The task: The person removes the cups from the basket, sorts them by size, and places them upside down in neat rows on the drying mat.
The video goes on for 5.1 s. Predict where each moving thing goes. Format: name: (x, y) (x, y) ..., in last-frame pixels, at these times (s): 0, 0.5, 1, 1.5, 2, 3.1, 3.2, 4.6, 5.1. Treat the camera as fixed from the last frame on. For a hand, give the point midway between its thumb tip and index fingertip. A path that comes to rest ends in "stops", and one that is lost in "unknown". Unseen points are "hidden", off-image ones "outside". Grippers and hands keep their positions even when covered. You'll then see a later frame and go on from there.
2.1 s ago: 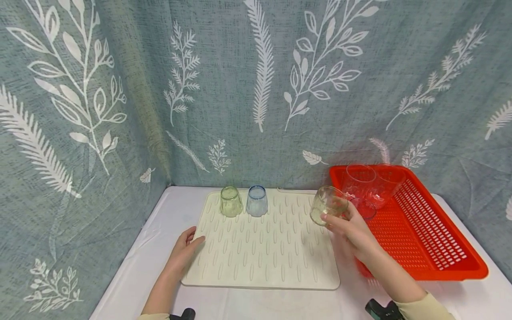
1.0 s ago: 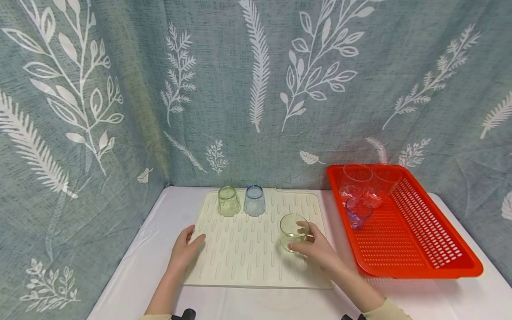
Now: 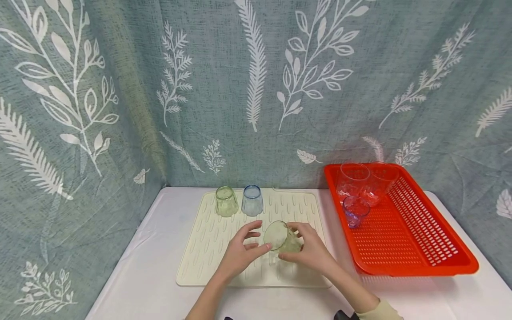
small green glass: (282, 237) (280, 243) (281, 241) (275, 235) (275, 234) (285, 212) (285, 212) (277, 201) (277, 201)
left hand: (257, 230) (263, 234) (260, 231) (251, 226) (250, 227) (187, 232) (186, 233) stops
right hand: (272, 237) (267, 242) (268, 238) (273, 229) (274, 229) (283, 206) (282, 204) (266, 192) (269, 192)

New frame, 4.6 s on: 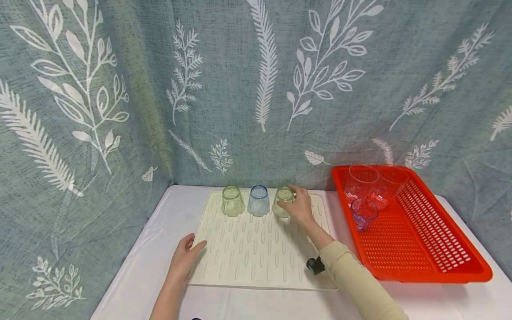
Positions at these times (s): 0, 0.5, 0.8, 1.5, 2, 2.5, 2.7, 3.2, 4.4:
right hand: (273, 193) (276, 192) (284, 193) (316, 199) (351, 197) (363, 205) (362, 209) (356, 214) (351, 212)

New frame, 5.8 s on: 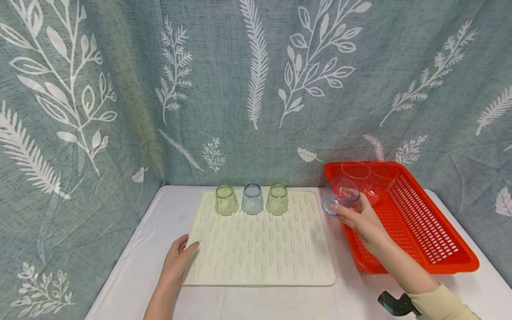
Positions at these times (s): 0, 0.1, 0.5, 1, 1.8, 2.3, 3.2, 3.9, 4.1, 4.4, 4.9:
small blue glass: (341, 196) (333, 199) (311, 209) (299, 224) (296, 230) (289, 232) (282, 242) (281, 234) stops
left hand: (184, 236) (184, 235) (184, 236) (184, 236) (211, 228) (252, 228) (269, 233) (257, 224) (255, 224) (254, 225) (238, 225)
right hand: (326, 196) (320, 198) (298, 210) (287, 223) (285, 228) (280, 232) (271, 241) (277, 228) (276, 229) (276, 230) (279, 227)

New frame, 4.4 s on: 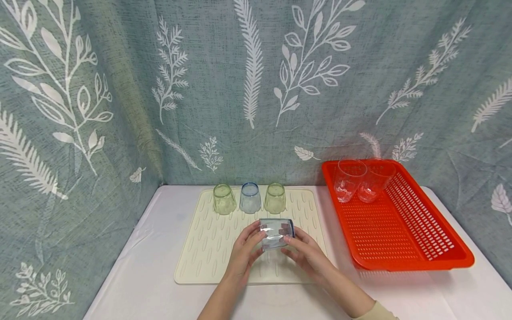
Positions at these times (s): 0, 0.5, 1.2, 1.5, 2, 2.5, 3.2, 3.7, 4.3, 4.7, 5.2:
small blue glass: (277, 233) (279, 230) (300, 210) (302, 206) (302, 200) stops
left hand: (252, 224) (235, 224) (188, 231) (184, 233) unknown
right hand: (273, 229) (276, 226) (294, 206) (296, 200) (293, 194) (290, 193) (290, 192) (288, 190) (302, 178) (333, 161) (368, 158)

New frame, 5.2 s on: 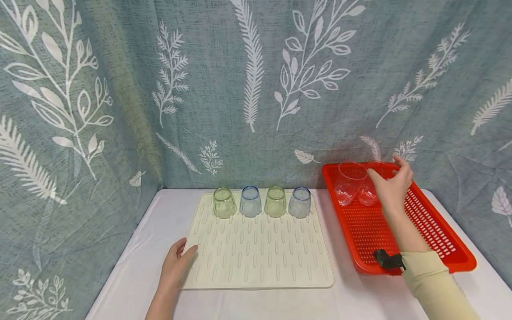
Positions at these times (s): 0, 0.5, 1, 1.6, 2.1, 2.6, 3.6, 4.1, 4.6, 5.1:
tall pink glass: (375, 184) (375, 184) (376, 184) (375, 183) (376, 184) (386, 181) (392, 170) (358, 183) (326, 200) (305, 217)
right hand: (369, 161) (375, 176) (368, 184) (361, 183) (363, 183) (374, 180) (374, 169) (343, 182) (313, 201) (292, 221)

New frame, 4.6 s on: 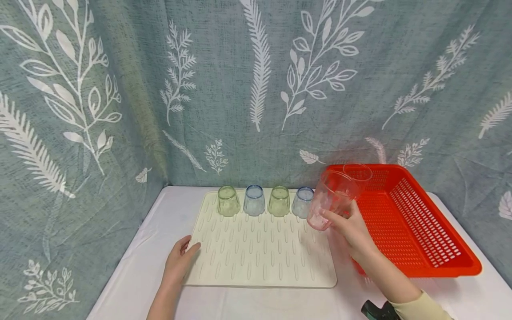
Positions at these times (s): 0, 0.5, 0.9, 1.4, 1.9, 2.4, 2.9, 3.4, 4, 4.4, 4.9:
tall pink glass: (332, 200) (309, 216) (298, 230) (290, 234) (281, 243) (283, 245) (280, 241) (271, 235) (263, 233) (254, 228) (245, 220)
left hand: (186, 237) (187, 236) (208, 226) (246, 226) (261, 231) (261, 233) (245, 228) (236, 226) (229, 226) (210, 227) (187, 239)
right hand: (317, 201) (296, 221) (287, 228) (282, 233) (275, 241) (274, 242) (285, 226) (280, 228) (271, 226) (263, 220) (247, 208)

